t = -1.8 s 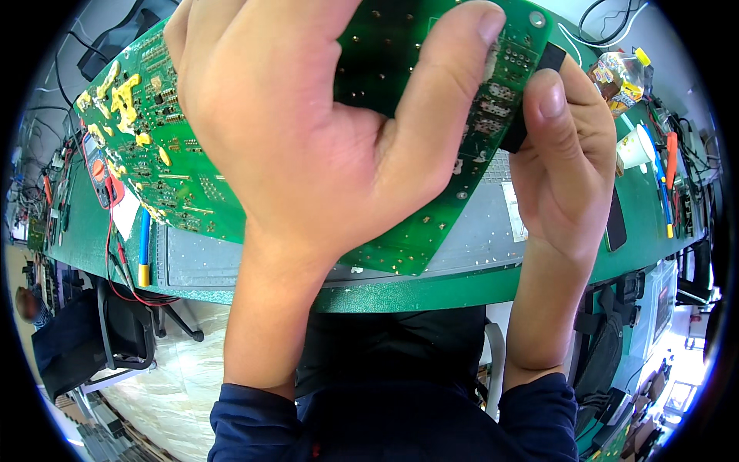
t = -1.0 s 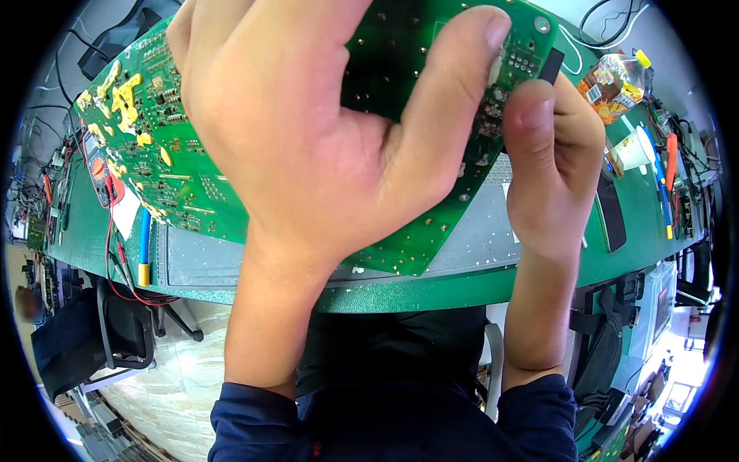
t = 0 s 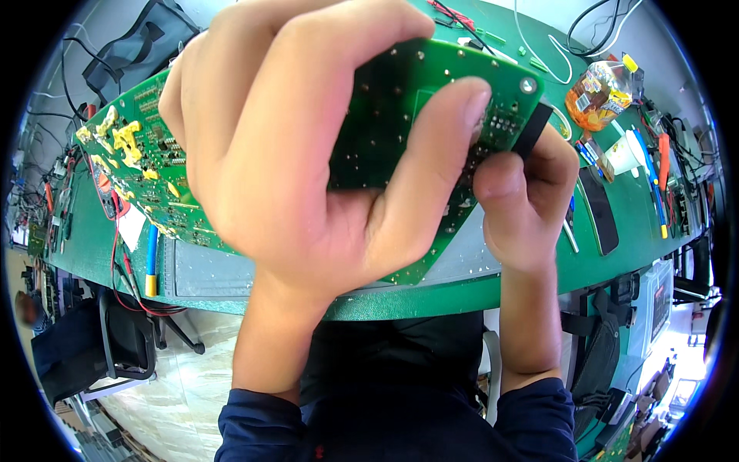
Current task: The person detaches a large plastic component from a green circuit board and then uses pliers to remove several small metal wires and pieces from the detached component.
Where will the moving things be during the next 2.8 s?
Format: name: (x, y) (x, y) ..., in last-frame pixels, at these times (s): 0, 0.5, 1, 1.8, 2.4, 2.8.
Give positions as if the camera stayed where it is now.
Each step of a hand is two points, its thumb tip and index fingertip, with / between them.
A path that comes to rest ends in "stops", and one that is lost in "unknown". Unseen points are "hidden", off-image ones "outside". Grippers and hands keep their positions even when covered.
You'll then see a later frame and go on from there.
green circuit board: (323, 156) (273, 173) (280, 175) (278, 181) (289, 180) (297, 179)
black plastic connector block: (528, 139) (517, 163) (522, 162) (529, 155) (536, 154) (543, 151)
left hand: (444, 81)/(436, 24) (438, 119)/(385, 37) (438, 119)/(393, 43) (435, 119)/(382, 44) (428, 111)/(383, 44) (448, 105)/(420, 42)
right hand: (463, 172)/(459, 117) (520, 169)/(470, 150) (526, 169)/(492, 124) (502, 200)/(488, 101) (509, 192)/(500, 84) (515, 184)/(506, 75)

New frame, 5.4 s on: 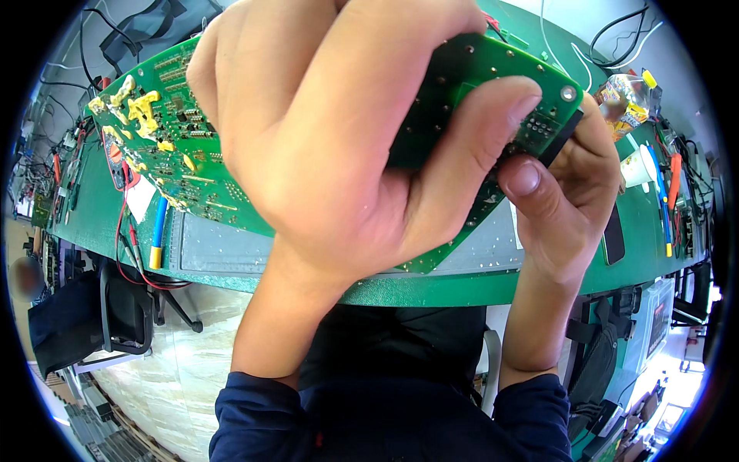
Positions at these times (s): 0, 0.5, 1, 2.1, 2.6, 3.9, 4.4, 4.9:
green circuit board: (329, 141) (317, 159) (306, 169) (311, 162) (316, 139) stops
black plastic connector block: (557, 144) (554, 153) (533, 147) (545, 125) (544, 103) (485, 90) (467, 85) (458, 76)
right hand: (523, 174)/(526, 70) (572, 176)/(520, 85) (557, 128)/(525, 98) (572, 132)/(529, 69) (575, 100)/(541, 64) (496, 81)/(484, 70) (489, 78)/(492, 78) (569, 182)/(585, 164)

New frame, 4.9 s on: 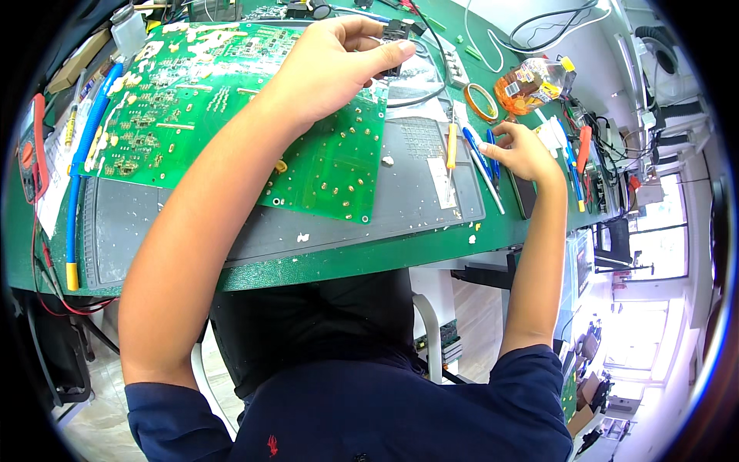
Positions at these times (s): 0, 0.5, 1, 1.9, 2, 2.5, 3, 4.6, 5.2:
black plastic connector block: (395, 49) (408, 74) (410, 79) (420, 74) stops
blue-handled cutting pliers: (485, 155) (480, 142) (476, 108) (490, 52) (493, 53) (487, 62) (484, 64) hidden (482, 65)
left hand: (411, 48)/(395, 45) (418, 65)/(428, 69) (427, 77)/(422, 80) (431, 67)/(434, 64) (432, 65)/(434, 61) (418, 76)/(424, 65) (425, 78)/(437, 67) (427, 69)/(434, 58) (426, 73)/(437, 47)
right hand: (484, 149)/(498, 134) (471, 141)/(482, 109) (473, 112)/(490, 80) (539, 73)/(518, 32) (544, 78)/(521, 33) (548, 97)/(529, 31) (547, 99)/(524, 30) unknown

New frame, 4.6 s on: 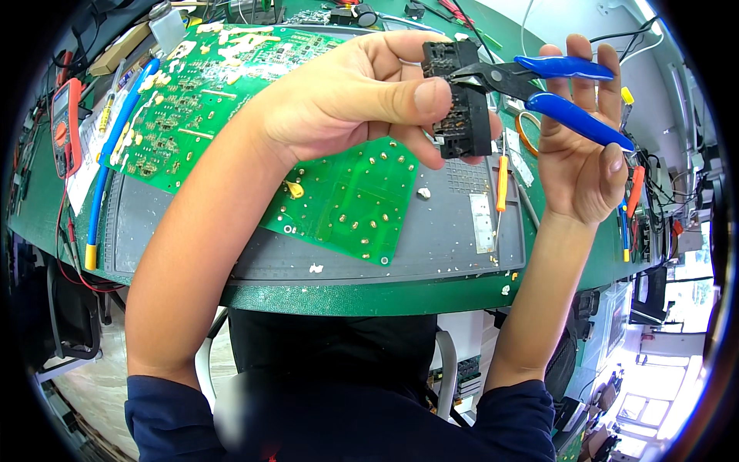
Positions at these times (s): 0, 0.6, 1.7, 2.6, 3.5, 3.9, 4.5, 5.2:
left hand: (455, 91)/(479, 76) (455, 96)/(483, 63) (450, 81)/(478, 81) (455, 107)/(485, 69) (442, 98)/(476, 76) (448, 96)/(478, 88) (454, 92)/(474, 94) (458, 78)/(474, 98)

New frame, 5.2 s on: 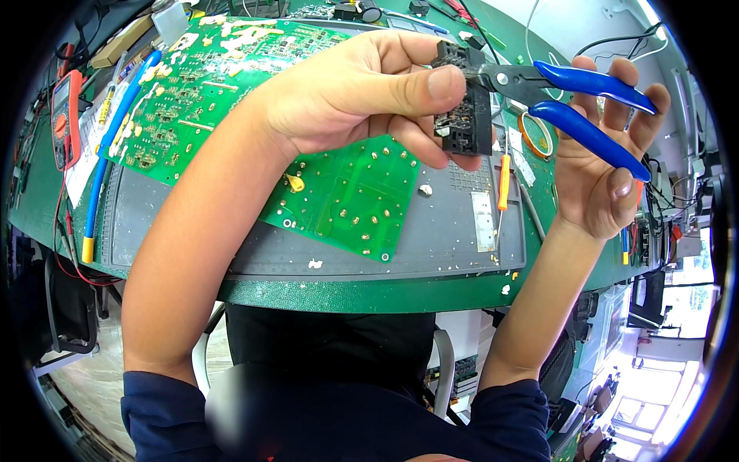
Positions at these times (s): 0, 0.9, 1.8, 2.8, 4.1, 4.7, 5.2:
blue-handled cutting pliers: (547, 92) (548, 93) (565, 99) (552, 100) stops
left hand: (467, 71)/(479, 94) (470, 70)/(479, 94) (455, 101)/(487, 70) (463, 99)/(488, 74) (461, 79)/(480, 83) (463, 57)/(479, 97) (465, 52)/(478, 98)
right hand: (622, 184)/(649, 85) (622, 185)/(651, 88) (630, 180)/(640, 71) (623, 179)/(642, 79) (618, 181)/(647, 80) (621, 185)/(659, 97) (615, 183)/(658, 96)

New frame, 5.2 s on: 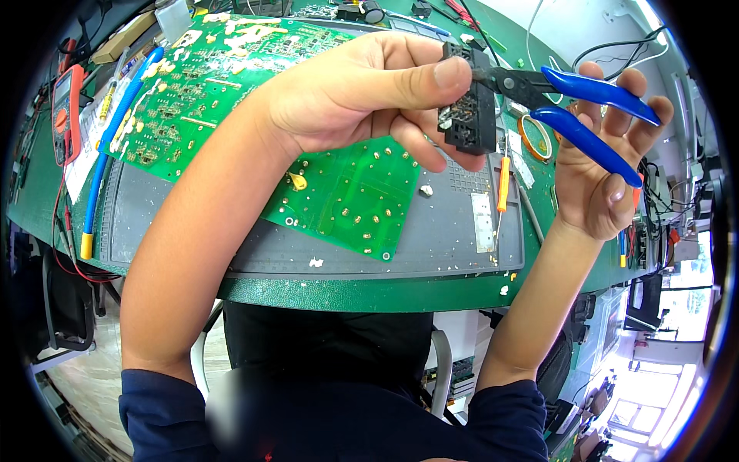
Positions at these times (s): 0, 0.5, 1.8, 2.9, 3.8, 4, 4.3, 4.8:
left hand: (471, 55)/(481, 100) (468, 64)/(486, 92) (476, 99)/(501, 79) (465, 138)/(489, 79) (464, 123)/(465, 67) (465, 119)/(467, 66) (470, 123)/(479, 74) (462, 129)/(480, 72)
right hand: (614, 186)/(657, 101) (618, 183)/(647, 85) (628, 211)/(648, 89) (627, 188)/(632, 74) (621, 180)/(637, 84) (620, 181)/(638, 82) (629, 167)/(631, 73) (625, 170)/(630, 73)

